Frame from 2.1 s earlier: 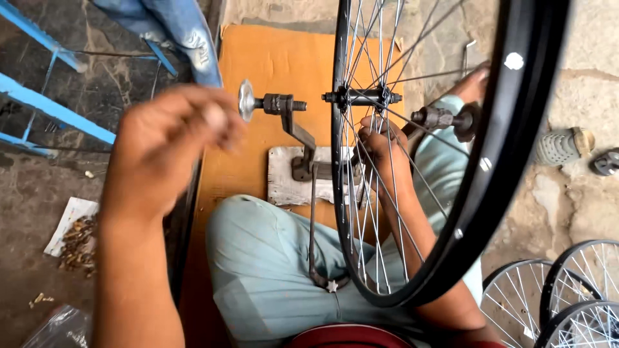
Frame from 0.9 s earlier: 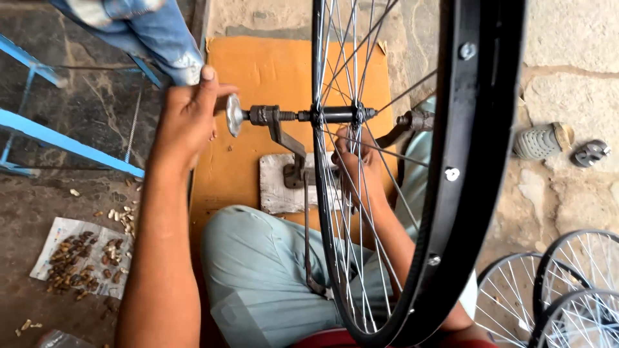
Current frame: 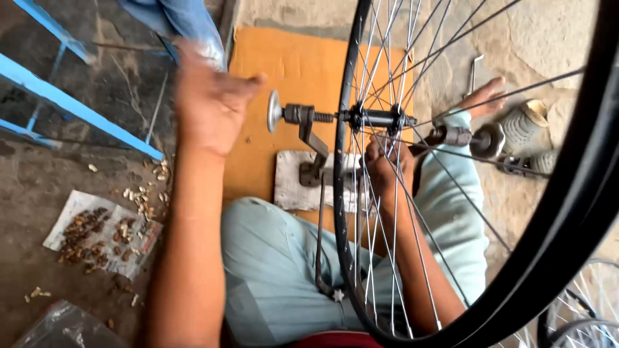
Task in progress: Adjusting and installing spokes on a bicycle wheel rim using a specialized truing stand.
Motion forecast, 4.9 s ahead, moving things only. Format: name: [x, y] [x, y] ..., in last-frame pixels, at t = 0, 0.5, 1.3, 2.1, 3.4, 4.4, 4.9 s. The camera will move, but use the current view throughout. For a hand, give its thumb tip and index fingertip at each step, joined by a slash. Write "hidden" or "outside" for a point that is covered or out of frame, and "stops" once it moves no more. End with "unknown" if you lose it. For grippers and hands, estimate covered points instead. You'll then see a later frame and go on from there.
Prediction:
black spoked bicycle wheel: [377, 118] [383, 109] [378, 114] [368, 115] [339, 127] [373, 127] [379, 117]
truing stand screw with shiny silver knob: [274, 111] [273, 106] hidden hidden hidden [265, 100] [265, 100]
truing stand screw with dark scalloped knob: [487, 141] [487, 141] [487, 141] [487, 141] [487, 141] [487, 141] [479, 123]
left hand: [213, 51]/[239, 68] [239, 71]/[260, 87] [376, 62]/[366, 58] [363, 85]/[350, 101] [342, 93]/[339, 99] [359, 82]/[361, 92] [367, 74]/[354, 92]
right hand: [373, 145]/[377, 133] [381, 156]/[380, 129] [374, 161]/[376, 142] [372, 156]/[372, 143] [540, 132]/[497, 123] [558, 118]/[533, 138] [466, 143]/[465, 96]

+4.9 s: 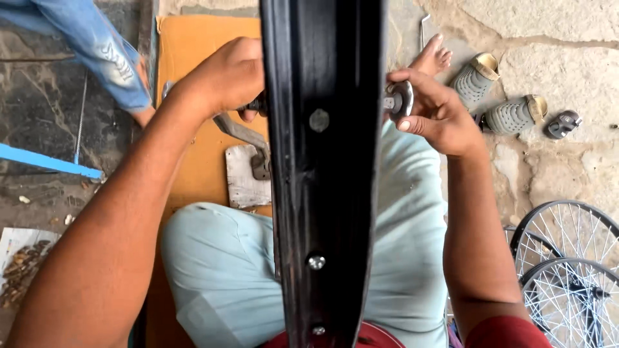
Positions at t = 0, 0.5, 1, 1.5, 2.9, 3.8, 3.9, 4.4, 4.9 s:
black spoked bicycle wheel: [308, 104] [294, 98] [292, 100] [285, 131] [284, 109] [273, 113] [269, 117] [277, 116] [287, 108]
truing stand screw with shiny silver knob: [168, 92] [168, 92] [168, 92] [168, 92] [173, 113] [172, 117] [174, 117] [169, 121] [168, 115]
left hand: [285, 59]/[277, 80] [277, 65]/[268, 79] [282, 60]/[277, 79] [226, 59]/[216, 67] [188, 109]/[200, 82] [168, 77]/[186, 115] [168, 75]/[191, 115] [177, 94]/[188, 110] [270, 48]/[259, 61]
right hand: [402, 121]/[398, 72] [392, 104]/[381, 75] [317, 112]/[295, 35] [297, 126]/[299, 95] [300, 99]/[310, 71] [287, 108]/[303, 75] [285, 115]/[301, 75] [290, 118]/[314, 72] [295, 115]/[316, 68]

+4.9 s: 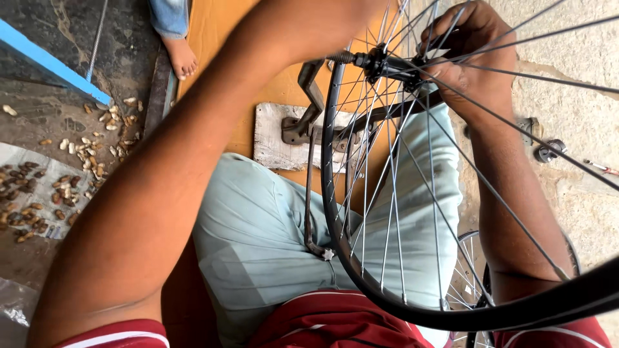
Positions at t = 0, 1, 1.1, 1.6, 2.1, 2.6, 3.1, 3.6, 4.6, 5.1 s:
black spoked bicycle wheel: [395, 69] [371, 55] [375, 57] [387, 60] [382, 61] [393, 61] [391, 60] [390, 62] [394, 55] [394, 53]
truing stand screw with shiny silver knob: [278, 40] [268, 19] stops
left hand: [395, 0]/[364, 12] [382, 32]/[374, 36] [384, 33]/[376, 36] [380, 30]/[374, 23] [374, 33]/[367, 34] [390, 23]/[385, 42] [388, 17]/[378, 40] [379, 26]/[373, 40] [384, 26]/[391, 25] [423, 14]/[399, 27]
right hand: [435, 75]/[445, 34] [498, 103]/[502, 63] [491, 103]/[495, 67] [499, 70]/[475, 70] [502, 62]/[474, 75] [497, 63]/[472, 73] [460, 85]/[466, 68] [465, 82]/[455, 73] [493, 88]/[461, 57] [519, 61]/[468, 49]

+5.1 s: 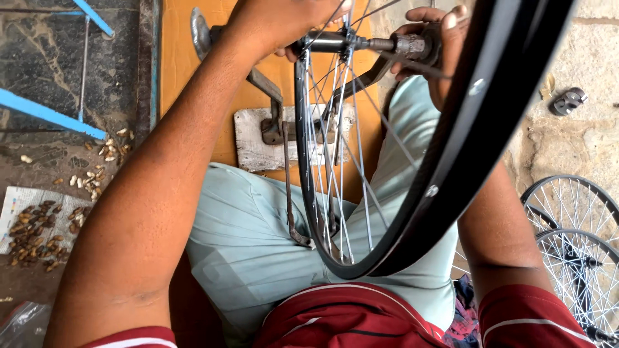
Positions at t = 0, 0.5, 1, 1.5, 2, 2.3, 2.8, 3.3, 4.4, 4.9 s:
truing stand screw with dark scalloped knob: [430, 48] [425, 43] [426, 43] [426, 44] [429, 41] [428, 41] [427, 42] [430, 41] [430, 39] [407, 50]
left hand: outside/[327, 16] [351, 1]/[321, 30] [354, 6]/[334, 11] [352, 6]/outside [351, 6]/outside [353, 1]/outside outside [353, 0]/outside [354, 1]/outside [323, 18]/[311, 33]
right hand: [457, 19]/[413, 18] [456, 20]/[411, 20] [458, 22]/[410, 23] [460, 26]/[409, 26] [463, 22]/[410, 28] [462, 20]/[410, 28] [460, 22]/[409, 30] [463, 21]/[411, 28] [463, 20]/[411, 28] [419, 11]/[409, 9]

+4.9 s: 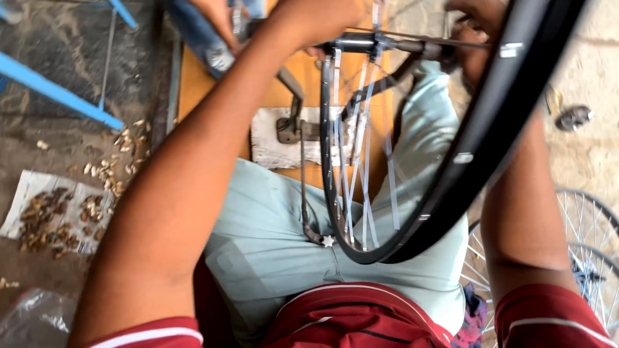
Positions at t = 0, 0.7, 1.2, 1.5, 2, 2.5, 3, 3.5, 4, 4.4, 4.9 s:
black spoked bicycle wheel: [356, 43] [348, 37] [353, 33] [350, 40] [354, 36] [350, 37] [355, 33] [352, 29] [342, 31] [356, 24] [363, 34]
truing stand screw with dark scalloped knob: [449, 52] [448, 37] hidden hidden hidden hidden hidden hidden hidden hidden hidden
left hand: [366, 14]/[348, 29] [318, 11]/[311, 29] [343, 5]/[319, 29] outside/[319, 25] outside/[332, 23] [344, 4]/[330, 24] outside/[331, 24] outside/[329, 24] [255, 73]/[254, 54] [346, 26]/[320, 33] outside/[351, 9]
right hand: [468, 15]/[455, 13] [409, 56]/[416, 33] [443, 7]/[434, 34] [426, 38]/[431, 34] [411, 47]/[417, 40] [408, 38]/[412, 21] [408, 60]/[411, 41] [398, 48]/[401, 33] [397, 58]/[406, 35] [402, 35]/[406, 31] [390, 65]/outside

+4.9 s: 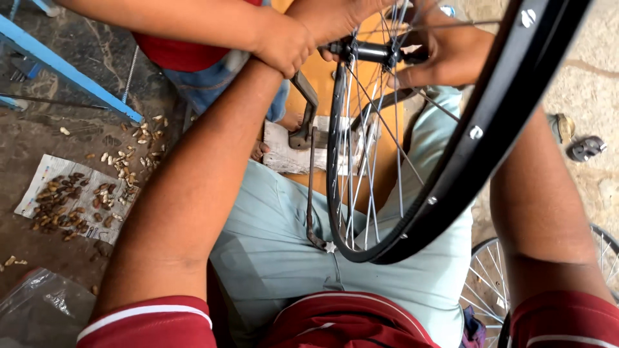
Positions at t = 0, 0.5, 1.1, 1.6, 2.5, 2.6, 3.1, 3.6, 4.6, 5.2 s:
left hand: outside/[361, 31] outside [335, 48]/[360, 33] [343, 62]/[337, 39] [347, 61]/[334, 47] [338, 55]/[336, 35] [347, 54]/[342, 40] [341, 27]/[347, 9] [339, 57]/[360, 11] [335, 54]/outside
right hand: [395, 80]/[400, 4] [382, 52]/[401, 42] [389, 60]/[406, 49] [385, 54]/[410, 45] stops

